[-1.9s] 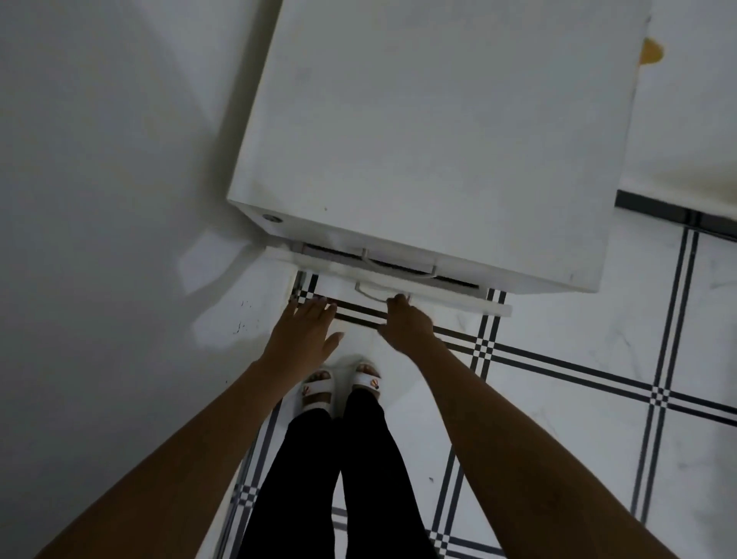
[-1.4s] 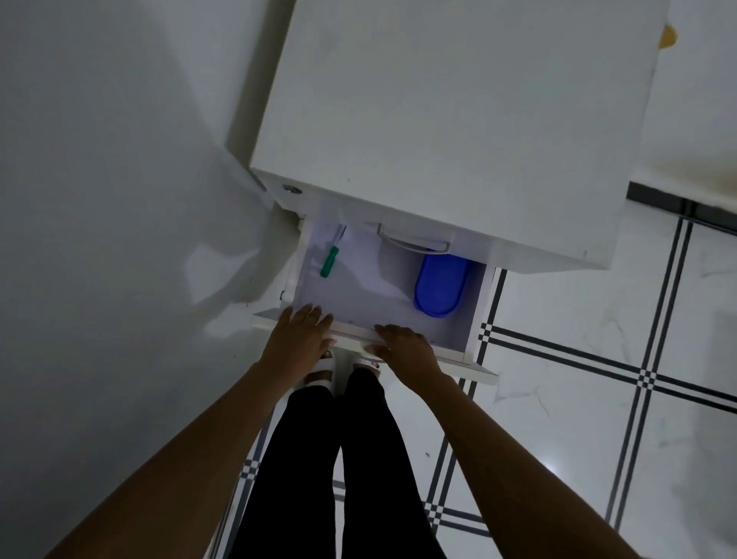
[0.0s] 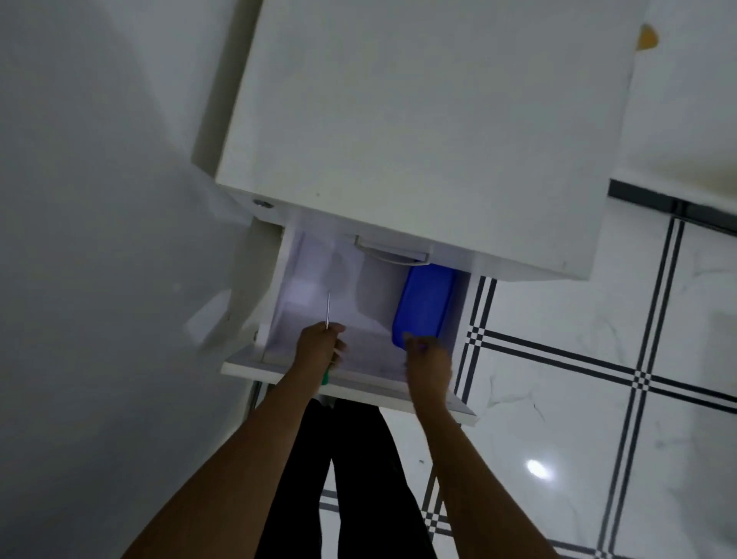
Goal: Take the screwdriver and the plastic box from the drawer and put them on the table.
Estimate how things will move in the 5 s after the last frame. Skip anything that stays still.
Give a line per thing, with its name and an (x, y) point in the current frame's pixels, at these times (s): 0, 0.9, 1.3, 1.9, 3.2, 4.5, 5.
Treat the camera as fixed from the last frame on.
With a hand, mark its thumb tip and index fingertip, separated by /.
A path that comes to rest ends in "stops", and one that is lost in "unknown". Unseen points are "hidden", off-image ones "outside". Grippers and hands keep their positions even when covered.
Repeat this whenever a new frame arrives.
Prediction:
white drawer: (363, 340) (341, 334) (348, 297) (389, 256) (510, 430) hidden hidden
green-handled screwdriver: (327, 334) (332, 358) (320, 358) (316, 349) (554, 544) outside outside
plastic box with blue lid: (424, 303) (383, 340) (377, 339) (371, 334) outside outside outside
left hand: (337, 331)/(346, 331) (368, 345)/(357, 334) (359, 343)/(353, 331) (356, 337)/(350, 329) outside outside outside
right hand: (403, 332)/(405, 347) (418, 400)/(429, 398) (441, 343)/(442, 331) (466, 268)/(463, 282) outside outside outside

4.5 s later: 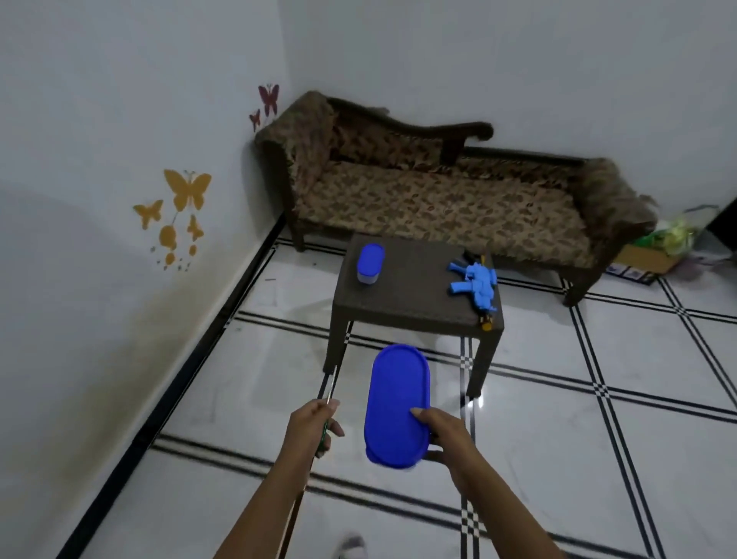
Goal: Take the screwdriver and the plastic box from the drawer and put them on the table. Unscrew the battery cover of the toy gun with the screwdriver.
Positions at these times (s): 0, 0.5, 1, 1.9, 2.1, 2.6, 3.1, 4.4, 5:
green-handled screwdriver: (328, 413) (374, 281) (381, 251) (394, 259) (410, 262) (425, 280) stops
plastic box with blue lid: (397, 406) (427, 276) (417, 250) (406, 266) stops
left hand: (335, 402)/(339, 409) (380, 274)/(383, 278) (386, 246)/(387, 249) (399, 255)/(397, 257) (411, 262)/(408, 262) (408, 265)/(404, 269) (421, 254)/(415, 259) (502, 174)/(476, 202) (486, 193)/(484, 218)
right hand: (413, 412)/(406, 415) (437, 275)/(434, 279) (423, 249)/(422, 254) (416, 265)/(418, 267) (410, 259)/(409, 262) (423, 273)/(430, 279) (438, 253)/(441, 261) (493, 182)/(478, 194) (473, 206)/(461, 214)

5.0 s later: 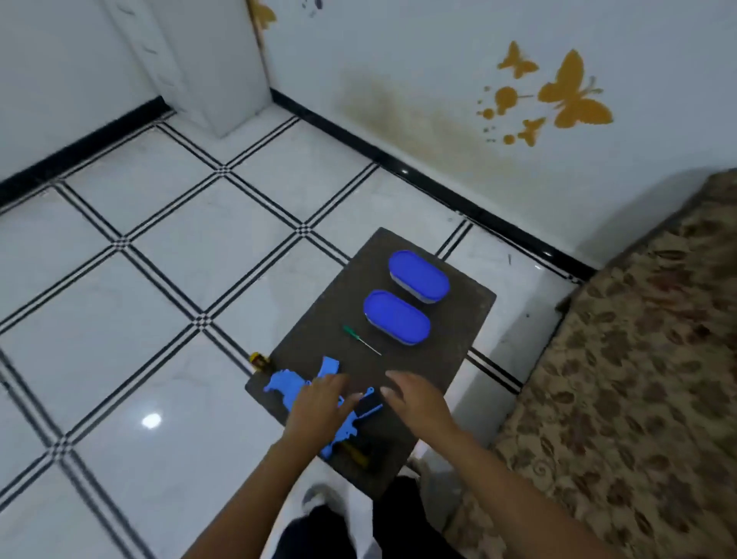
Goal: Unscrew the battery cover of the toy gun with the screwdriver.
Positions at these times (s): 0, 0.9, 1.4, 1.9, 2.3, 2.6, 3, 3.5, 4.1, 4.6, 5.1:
green-handled screwdriver: (360, 340) (360, 340) (373, 360) (387, 384) (377, 385) (377, 389) (377, 392) stops
left hand: (368, 389)/(347, 388) (372, 415)/(356, 416) (377, 405)/(356, 402) (391, 411)/(363, 395) (379, 406)/(354, 387) (384, 417)/(355, 385) (389, 417)/(355, 383) (384, 415)/(346, 380) stops
right hand: (383, 385)/(387, 368) (384, 372)/(378, 362) (349, 332)/(339, 323) (381, 381)/(369, 362) (371, 382)/(365, 370) (369, 386)/(367, 378) (368, 396)/(368, 384) (371, 389)/(366, 379) (379, 384)/(368, 373) (379, 379)/(368, 369) (379, 380)/(369, 378)

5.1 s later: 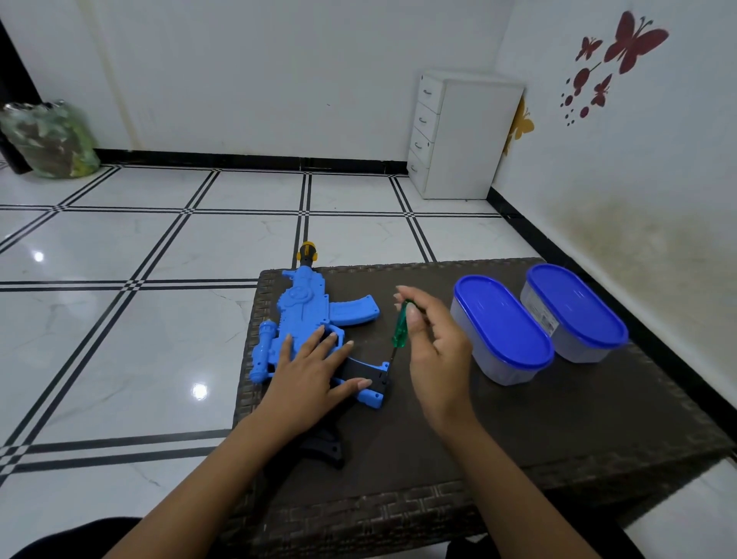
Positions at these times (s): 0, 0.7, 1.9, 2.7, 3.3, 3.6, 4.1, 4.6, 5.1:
right hand: (410, 305)/(399, 282) (391, 306)/(399, 292) (413, 307)/(400, 286) (404, 307)/(400, 292) (410, 310)/(397, 289) (406, 306)/(406, 277) stops

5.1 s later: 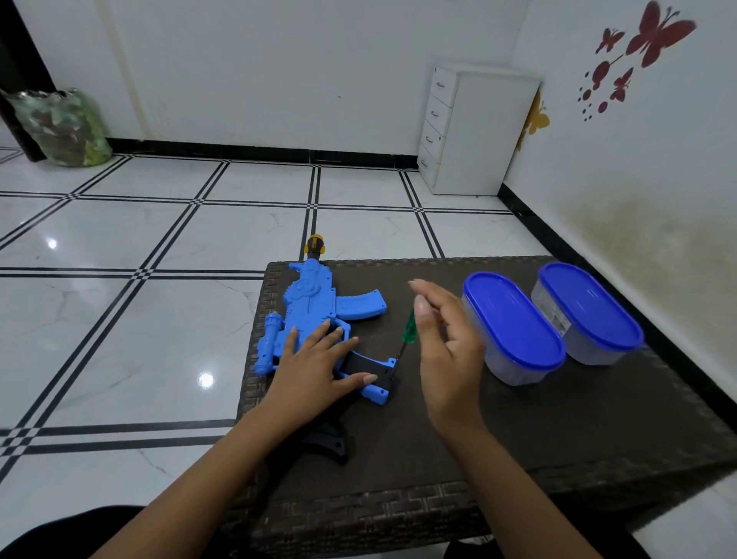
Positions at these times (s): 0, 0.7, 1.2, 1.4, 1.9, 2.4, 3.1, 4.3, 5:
green-handled screwdriver: (409, 334) (410, 333) (408, 333) (409, 332) (408, 332) (409, 336) (407, 335) (536, 348) (538, 345)
blue toy gun: (309, 316) (309, 316) (309, 316) (309, 316) (309, 316) (309, 316) (309, 316) (457, 321) (416, 279)
left hand: (377, 379)/(361, 330) (367, 367)/(360, 329) (369, 361)/(359, 334) (370, 361)/(360, 333) (372, 363)/(358, 335) (368, 357)/(359, 332) (365, 357)/(356, 329) (408, 353)/(439, 318) (378, 327)/(390, 275)
right hand: (417, 300)/(413, 278) (422, 297)/(415, 275) (414, 298)/(411, 278) (417, 298)/(414, 276) (414, 298)/(409, 278) (411, 300)/(409, 286) (408, 301)/(406, 278) (555, 303)/(548, 286) (556, 300)/(553, 283)

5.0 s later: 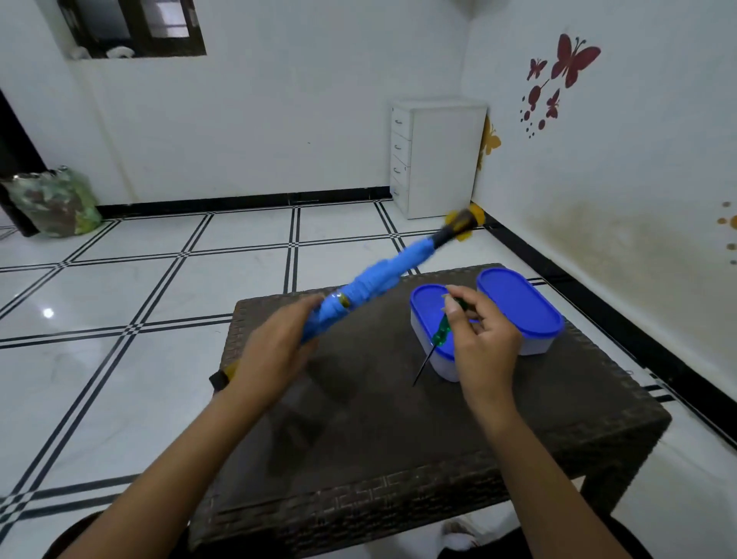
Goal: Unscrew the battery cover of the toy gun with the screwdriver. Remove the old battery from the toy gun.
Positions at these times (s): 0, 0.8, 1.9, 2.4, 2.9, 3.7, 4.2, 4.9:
green-handled screwdriver: (439, 338) (403, 342) (332, 342) (369, 341) (380, 348) (401, 362) hidden hidden
blue toy gun: (349, 297) (268, 352) (256, 360) (257, 359) (255, 347) stops
black battery cover: hidden (324, 383) (315, 383) (315, 384) (316, 384) (311, 383) (342, 339) (314, 361)
left hand: (317, 342)/(321, 296) (255, 357)/(250, 355) (251, 373)/(228, 346) (254, 371)/(234, 344) (295, 386)/(277, 344) (310, 402)/(310, 357) (317, 400)/(311, 357) (305, 405)/(311, 358)
right hand: (452, 298)/(447, 284) (413, 301)/(408, 291) (318, 352)/(319, 351) (358, 348)/(356, 339) (368, 337)/(369, 321) (314, 375)/(333, 403) (352, 341)/(360, 335) (391, 355)/(382, 340)

